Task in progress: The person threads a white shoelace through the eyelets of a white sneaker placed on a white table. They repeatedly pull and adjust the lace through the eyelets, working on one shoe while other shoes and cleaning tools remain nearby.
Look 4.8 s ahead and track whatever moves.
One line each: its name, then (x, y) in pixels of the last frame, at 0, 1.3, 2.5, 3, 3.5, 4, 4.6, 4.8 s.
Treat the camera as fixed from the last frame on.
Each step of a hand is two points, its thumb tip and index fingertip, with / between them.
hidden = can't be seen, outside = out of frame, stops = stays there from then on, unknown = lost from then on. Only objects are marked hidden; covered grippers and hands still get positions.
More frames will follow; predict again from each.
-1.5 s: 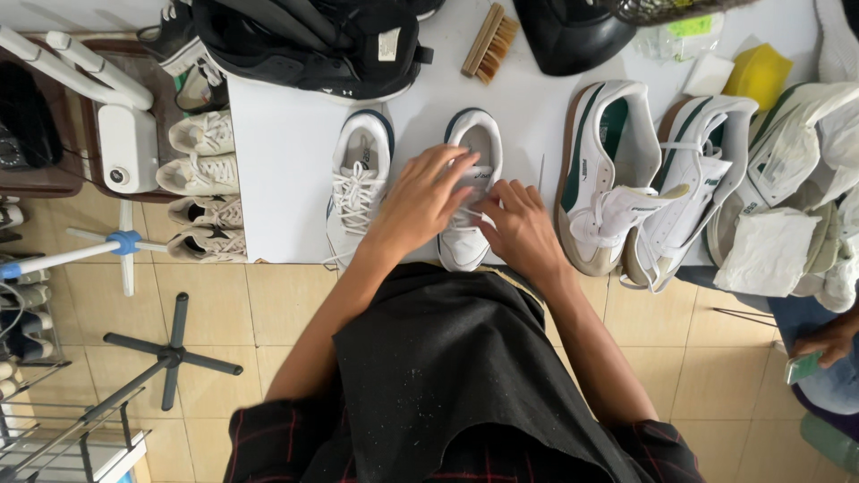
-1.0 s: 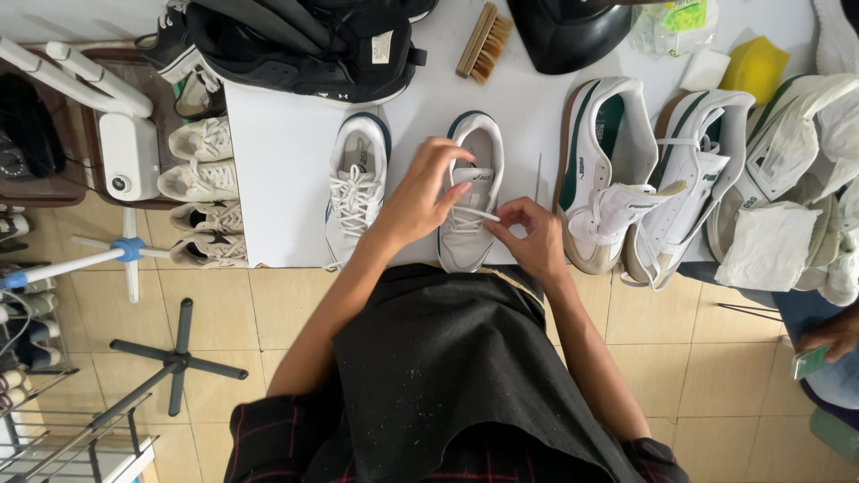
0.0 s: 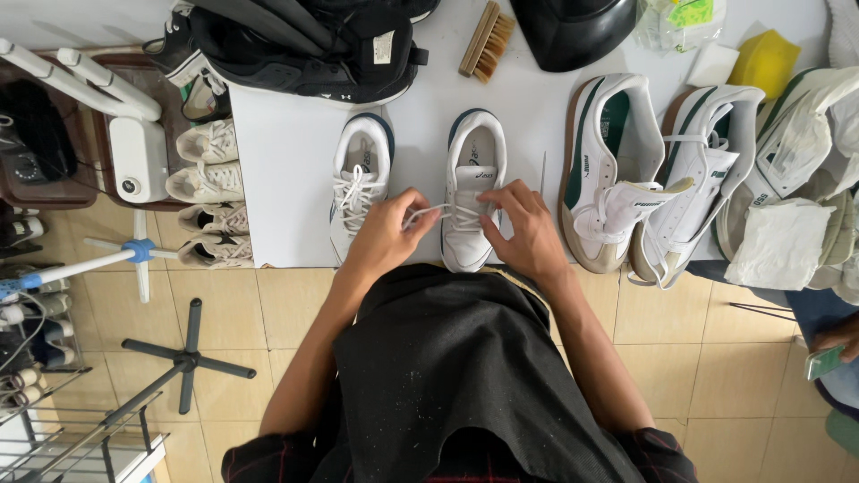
white shoelace: (460, 213) (460, 215) (457, 225) (472, 232) (482, 229) (476, 207) (488, 209) (491, 210)
left hand: (442, 212)/(429, 217) (437, 213)/(433, 230) (449, 279)/(440, 282) (464, 259)/(456, 257) (487, 242)/(477, 245) (480, 194)/(473, 200) (491, 202)/(485, 207) (483, 212)/(474, 207)
right hand: (485, 214)/(478, 199) (466, 237)/(455, 232) (487, 277)/(490, 289) (492, 259)/(495, 262) (492, 242)/(492, 245) (518, 191)/(509, 165) (497, 207)/(502, 204) (573, 231)/(567, 224)

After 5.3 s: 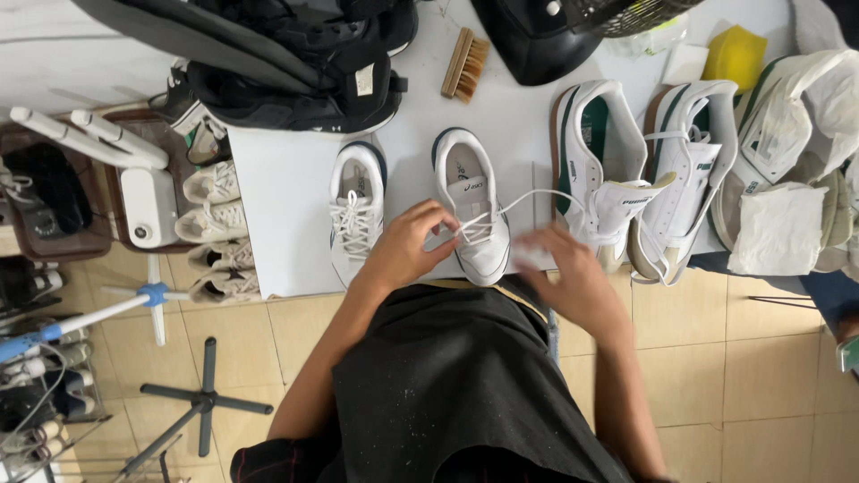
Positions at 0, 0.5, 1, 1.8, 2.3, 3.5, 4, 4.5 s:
white shoelace: (478, 225) (470, 221) (470, 222) (467, 227) (457, 250) (464, 305) (457, 242) (466, 234)
left hand: (458, 237)/(454, 229) (456, 233)/(452, 229) (454, 229)/(451, 225) (432, 226)/(428, 229) (370, 326)/(394, 346) (437, 417)/(454, 356) (500, 188)/(484, 173) (498, 212)/(477, 183)
right hand: (521, 260)/(521, 243) (523, 213)/(518, 222) (499, 213)/(498, 221) (512, 219)/(516, 225) (597, 308)/(563, 287) (588, 213)/(577, 203) (477, 231)/(482, 234) (492, 237)/(494, 235)

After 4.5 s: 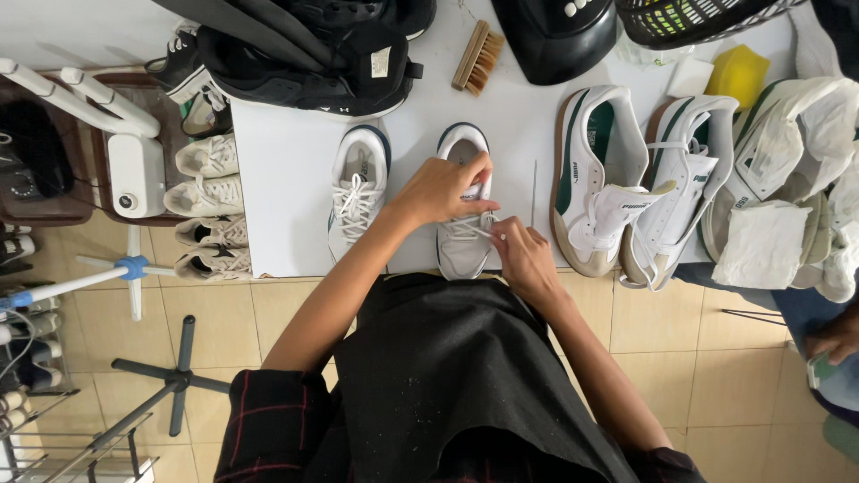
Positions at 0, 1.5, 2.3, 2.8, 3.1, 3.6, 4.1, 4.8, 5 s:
white sneaker with navy heel: (464, 201) (465, 198) (467, 197) (467, 197) (467, 197) (465, 201) (491, 380) stops
left hand: (501, 211)/(483, 180) (477, 227)/(464, 233) (442, 220)/(441, 219) (445, 220)/(437, 213) (445, 217)/(439, 214) (432, 215)/(431, 219) (398, 248)/(407, 253) (511, 290)/(506, 367) (577, 240)/(544, 296)
right hand: (491, 234)/(493, 233) (490, 224)/(490, 225) (477, 233)/(487, 231) (480, 230)/(485, 224) (470, 201)/(473, 187) (452, 180)/(465, 185) (500, 238)/(496, 234) (608, 279)/(633, 279) (637, 229)/(681, 223)

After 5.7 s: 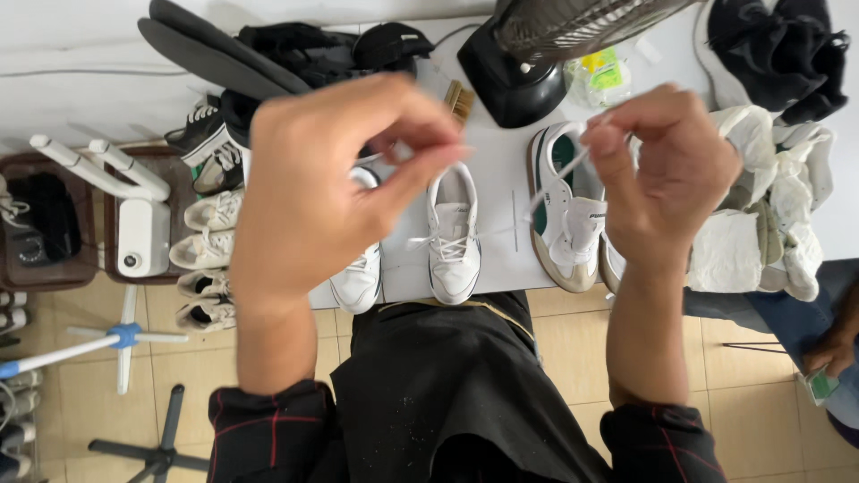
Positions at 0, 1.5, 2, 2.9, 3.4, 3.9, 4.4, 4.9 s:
left hand: (461, 152)/(446, 164) (439, 210)/(459, 190) (461, 211)/(473, 194) (476, 216)/(467, 200) (472, 243)/(474, 204) (436, 228)/(423, 223) (433, 239)/(425, 239) (429, 236)/(418, 243)
right hand: (590, 126)/(593, 140) (453, 252)/(453, 249) (473, 251)/(462, 249) (471, 252)/(474, 250) (473, 251)/(476, 249) (493, 240)/(487, 232) (470, 244)/(477, 244) (473, 241)/(476, 248)

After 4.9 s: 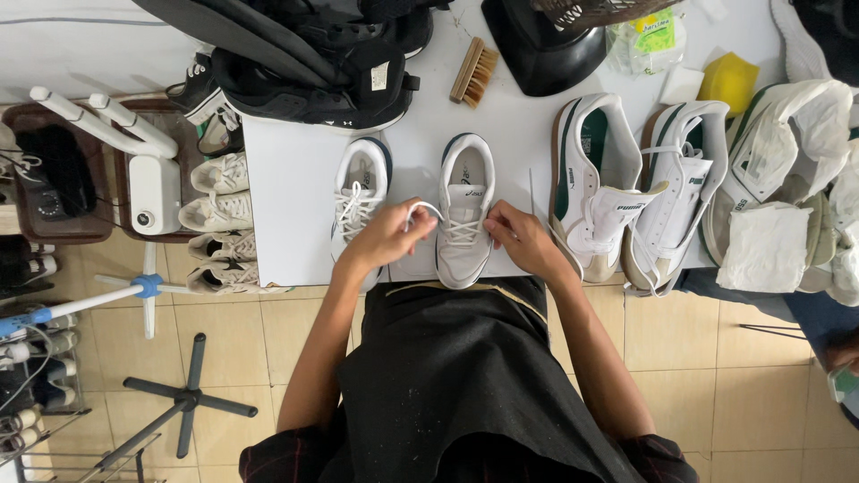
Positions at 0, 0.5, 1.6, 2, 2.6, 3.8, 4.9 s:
white sneaker with navy heel: (464, 211) (464, 211) (464, 211) (464, 211) (464, 211) (452, 215) (445, 206)
white shoelace: (462, 231) (461, 232) (450, 291) (447, 300) (449, 304) (448, 237) (444, 231)
left hand: (437, 219)/(426, 226) (447, 218)/(437, 228) (390, 242)/(384, 305) (485, 187)/(457, 215) (550, 174)/(501, 180) (473, 222)/(465, 197) (441, 244)/(429, 242)
right hand: (486, 224)/(489, 232) (487, 225)/(489, 231) (579, 239)/(585, 245) (608, 176)/(621, 163) (650, 129)/(640, 141) (450, 247)/(460, 245) (458, 238)/(456, 233)

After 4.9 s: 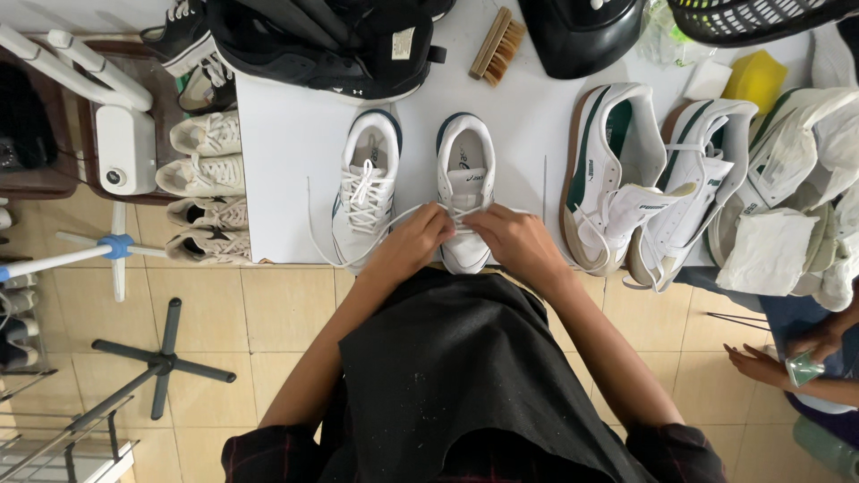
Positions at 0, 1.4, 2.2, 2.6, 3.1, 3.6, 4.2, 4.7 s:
white sneaker with navy heel: (464, 192) (467, 188) (479, 193) (494, 187) stops
white shoelace: (460, 219) (463, 213) (472, 221) (464, 217) (466, 218) (468, 217) (620, 276) (541, 330)
left hand: (455, 231)/(443, 229) (500, 197)/(477, 173) (489, 209)/(482, 172) (445, 207)/(436, 206) (450, 206)/(440, 208) (443, 210)/(437, 224) (490, 288)/(529, 361) (741, 219)/(723, 238)
right hand: (475, 227)/(473, 222) (481, 219)/(484, 218) (492, 225)/(491, 222) (494, 206)/(499, 208) (488, 211)/(496, 215) (494, 211)/(500, 213) (669, 236)/(626, 256) (780, 160)/(806, 148)

